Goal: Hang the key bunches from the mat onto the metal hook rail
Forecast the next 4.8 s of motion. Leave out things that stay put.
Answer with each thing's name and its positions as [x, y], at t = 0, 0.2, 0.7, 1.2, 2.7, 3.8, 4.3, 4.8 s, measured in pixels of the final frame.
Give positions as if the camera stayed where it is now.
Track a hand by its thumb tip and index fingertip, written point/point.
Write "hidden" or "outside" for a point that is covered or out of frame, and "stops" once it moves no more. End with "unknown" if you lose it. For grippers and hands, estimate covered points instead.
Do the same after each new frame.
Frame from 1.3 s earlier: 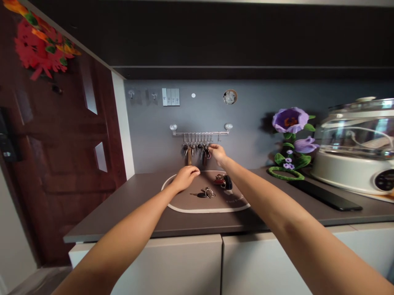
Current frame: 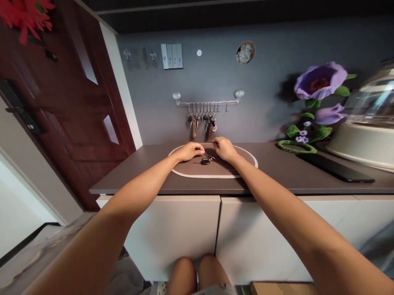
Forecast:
key ring with black-headed key: [207, 160] [205, 158] [201, 149] [201, 147] [207, 144] [216, 120] [217, 121] [220, 121]
left hand: [204, 152]/[204, 154] [203, 146]/[201, 148] [196, 133]/[195, 136] [195, 129]/[193, 133] [204, 141]/[204, 146] stops
right hand: [215, 144]/[210, 143] [214, 144]/[210, 143] [210, 143]/[206, 141] [202, 144]/[202, 143] [211, 133]/[211, 135] [220, 111]/[219, 111] [218, 116]/[218, 115] [222, 121]/[224, 120]

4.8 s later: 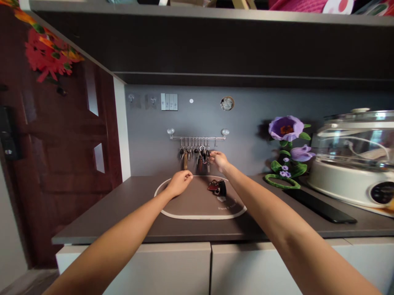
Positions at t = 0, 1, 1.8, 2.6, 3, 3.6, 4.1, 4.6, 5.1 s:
large key bunch with black car fob: [220, 188] [223, 190] [221, 186] [218, 177] [217, 173] [216, 174] [221, 178] [223, 176] [218, 160]
left hand: [192, 177]/[193, 179] [228, 185]/[221, 188] [218, 184]/[215, 189] [204, 167]/[207, 170] [204, 165]/[209, 166] [201, 166]/[205, 167] [209, 175]/[213, 179] [212, 172]/[212, 179] [203, 168]/[206, 171]
right hand: [210, 154]/[212, 154] [231, 177]/[229, 176] [229, 177]/[227, 177] [227, 173]/[224, 173] [225, 171]/[222, 171] [224, 170]/[222, 172] [228, 167]/[226, 168] [227, 162]/[225, 165] [219, 147]/[219, 150]

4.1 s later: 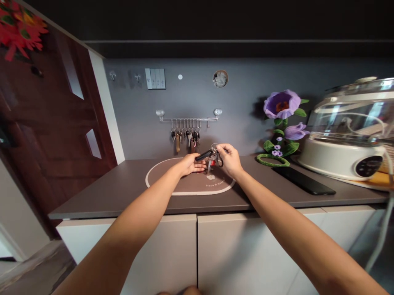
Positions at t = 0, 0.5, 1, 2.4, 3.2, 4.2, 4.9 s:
large key bunch with black car fob: [211, 157] [211, 155] [208, 140] [203, 139] stops
left hand: [200, 155]/[204, 159] [203, 153]/[203, 160] [194, 149]/[197, 152] [193, 152]/[195, 154] [202, 164]/[202, 165] [200, 156]/[201, 158] [202, 153]/[201, 154]
right hand: [218, 146]/[217, 148] [217, 142]/[216, 145] [209, 127]/[210, 131] [204, 129]/[204, 132] [212, 159]/[210, 158] [206, 158]/[204, 157] [205, 156]/[204, 157]

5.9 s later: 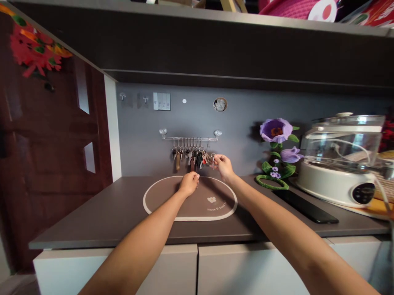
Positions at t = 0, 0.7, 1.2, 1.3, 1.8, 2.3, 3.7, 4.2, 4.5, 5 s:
large key bunch with black car fob: [202, 158] [202, 158] [202, 158] [202, 158] [202, 158] [202, 158] hidden [199, 142] [198, 156] [197, 187]
key bunch with red tag: [214, 161] [210, 151] [206, 158] [206, 158] [206, 158] [206, 158] hidden hidden hidden [208, 188]
key bunch with tan strap: [178, 160] [178, 160] [178, 160] [178, 160] [178, 160] [178, 160] [184, 153] [187, 141] [178, 157] [161, 190]
key bunch with dark brown leather fob: [193, 163] [193, 163] [193, 163] [193, 163] [193, 163] [193, 163] [193, 162] [195, 149] [190, 163] [179, 192]
left hand: [198, 176]/[199, 180] [199, 177]/[200, 181] [198, 176]/[194, 166] [199, 173]/[191, 160] [181, 196]/[168, 164] [175, 194]/[161, 166] [180, 146]/[185, 147] [183, 136]/[188, 132] unknown
right hand: [214, 155]/[214, 158] [211, 148]/[211, 148] [213, 152]/[212, 151] [212, 154]/[215, 150] [200, 190]/[208, 163] [203, 192]/[209, 167] unknown

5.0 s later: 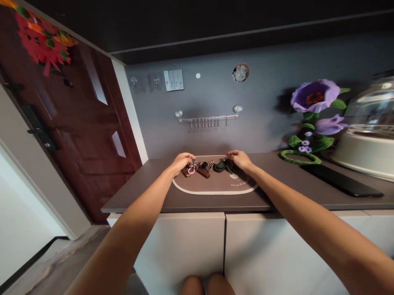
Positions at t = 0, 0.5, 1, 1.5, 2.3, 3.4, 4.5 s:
key bunch with tan strap: [186, 170] [186, 171] [186, 171] [186, 171] [186, 171] [183, 170] [183, 160]
left hand: [193, 161]/[195, 158] [190, 155]/[190, 153] [177, 154]/[177, 173] [175, 155]/[178, 173] [189, 156]/[190, 156] [187, 154]/[185, 158] [181, 146]/[180, 148]
right hand: [228, 158]/[227, 156] [219, 162]/[215, 159] [223, 151]/[224, 172] [225, 151]/[224, 172] [197, 155]/[195, 152] [196, 158]/[194, 157] [194, 157]/[192, 156]

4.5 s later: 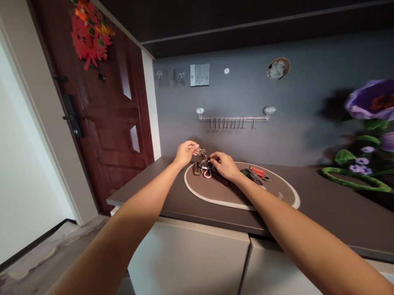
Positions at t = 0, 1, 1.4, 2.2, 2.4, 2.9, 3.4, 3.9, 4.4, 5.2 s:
key bunch with tan strap: [199, 161] [206, 157] [205, 155] [210, 153] [211, 150] [206, 137] [205, 138] [208, 141] stops
left hand: [199, 145]/[198, 147] [200, 141]/[199, 144] [201, 140]/[199, 144] [207, 150]/[206, 153] [203, 148]/[203, 154] [199, 150]/[200, 155] [200, 151]/[201, 155] [200, 153]/[201, 156] [203, 158]/[206, 158] [203, 166]/[205, 168]
right hand: [212, 160]/[209, 159] [210, 156]/[210, 156] [213, 151]/[211, 152] [219, 143]/[219, 145] [220, 139]/[220, 142] [215, 129]/[215, 129] [212, 132]/[212, 130] [214, 136]/[214, 135] [215, 148]/[216, 146] [213, 163]/[209, 163]

